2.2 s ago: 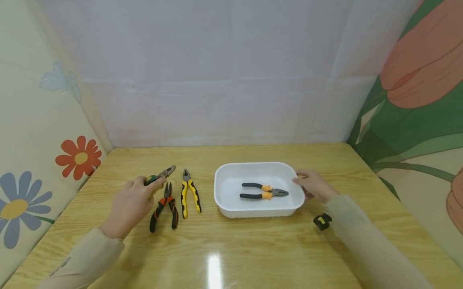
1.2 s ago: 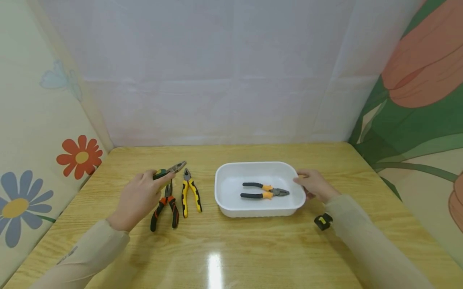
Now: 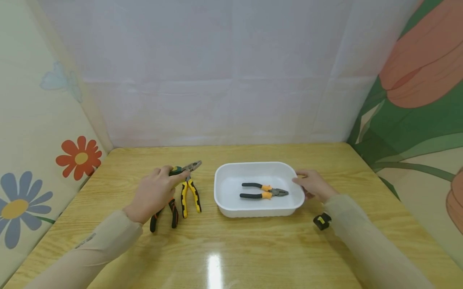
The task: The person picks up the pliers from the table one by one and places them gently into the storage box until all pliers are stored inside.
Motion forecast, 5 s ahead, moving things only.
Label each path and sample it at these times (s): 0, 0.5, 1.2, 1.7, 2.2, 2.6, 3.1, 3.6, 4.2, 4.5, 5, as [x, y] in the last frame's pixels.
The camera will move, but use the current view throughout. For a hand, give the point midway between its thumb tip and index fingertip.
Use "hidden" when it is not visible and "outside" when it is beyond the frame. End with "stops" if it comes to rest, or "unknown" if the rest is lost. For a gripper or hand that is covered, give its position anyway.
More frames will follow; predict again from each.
green and yellow pliers: [180, 170] [189, 172] [200, 173] [210, 174] [218, 174] [225, 172] [235, 171] [244, 171] [255, 174] [258, 176] [260, 180]
left hand: [183, 179] [192, 179] [202, 181] [212, 182] [221, 181] [228, 179] [239, 178] [249, 178] [262, 183] [269, 190] [271, 192]

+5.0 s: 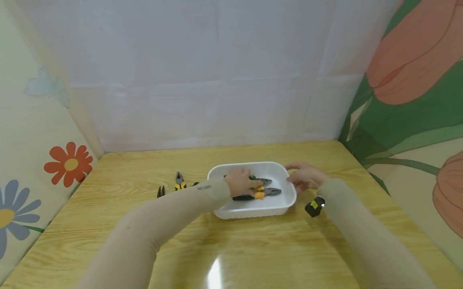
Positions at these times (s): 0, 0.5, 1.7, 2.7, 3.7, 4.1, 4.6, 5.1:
left hand: [264, 192] [263, 189] [240, 173] [216, 175] [197, 182] [190, 186] [182, 190] [171, 197]

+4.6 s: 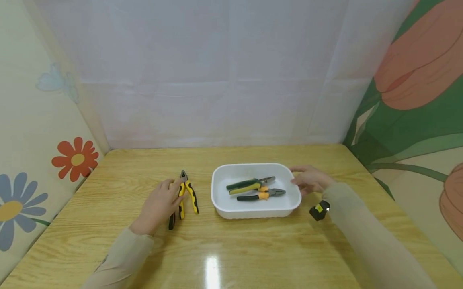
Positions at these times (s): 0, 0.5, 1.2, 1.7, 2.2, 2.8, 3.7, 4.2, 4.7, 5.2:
red and black needle-nose pliers: [171, 221] [171, 221] [165, 206] [163, 205] [162, 198] [161, 192] [166, 184] [174, 179] [179, 177] [183, 177]
left hand: [187, 189] [176, 195] [180, 211] [173, 212] [170, 203] [171, 198] [174, 192] [181, 189] [185, 189] [189, 188]

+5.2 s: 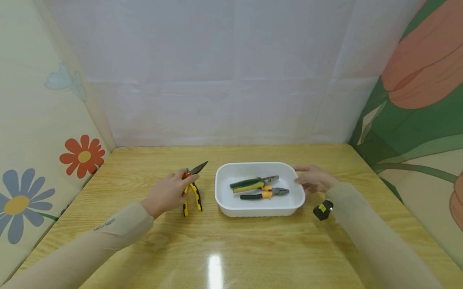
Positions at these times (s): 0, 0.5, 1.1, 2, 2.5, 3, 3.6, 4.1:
red and black needle-nose pliers: [187, 175] [191, 173] [200, 175] [217, 177] [228, 177] [237, 180] [246, 182] [254, 184]
left hand: [193, 186] [195, 184] [203, 187] [220, 187] [230, 188] [239, 190] [249, 193] [256, 196]

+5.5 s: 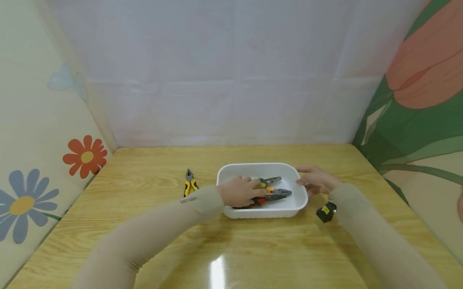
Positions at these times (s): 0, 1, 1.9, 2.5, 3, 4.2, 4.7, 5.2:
left hand: [265, 199] [239, 186] [215, 187] [205, 189] [205, 192] [200, 193] [198, 195] [197, 190]

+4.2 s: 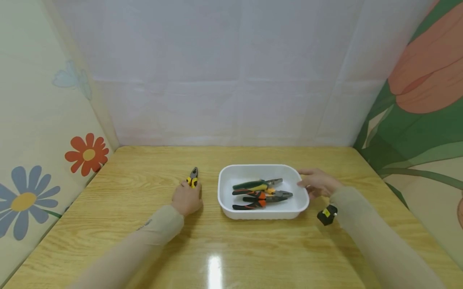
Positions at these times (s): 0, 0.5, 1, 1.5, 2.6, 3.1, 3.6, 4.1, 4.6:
yellow and black pliers: [192, 185] [191, 183] [188, 183] [190, 179] [193, 175] [198, 176] [206, 176] [213, 175] [223, 174]
left hand: [201, 193] [199, 195] [198, 190] [197, 187] [199, 186] [204, 188] [210, 188] [216, 188] [225, 187]

